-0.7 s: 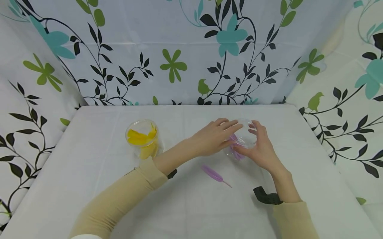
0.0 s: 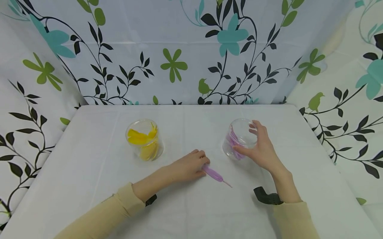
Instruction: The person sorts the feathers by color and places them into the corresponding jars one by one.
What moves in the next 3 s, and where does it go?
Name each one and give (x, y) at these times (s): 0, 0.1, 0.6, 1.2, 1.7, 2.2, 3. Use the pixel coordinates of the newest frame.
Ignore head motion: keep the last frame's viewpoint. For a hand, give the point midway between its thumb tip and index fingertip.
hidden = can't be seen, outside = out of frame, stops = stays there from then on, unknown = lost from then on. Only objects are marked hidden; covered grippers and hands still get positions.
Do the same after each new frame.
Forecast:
purple feather: (215, 175) (216, 176) (215, 162) (236, 123) hidden hidden hidden
left hand: (204, 169) (203, 170) (203, 160) (221, 124) (237, 131) (240, 135) (195, 121)
right hand: (239, 134) (239, 134) (239, 134) (239, 134) (239, 134) (240, 134) (249, 134)

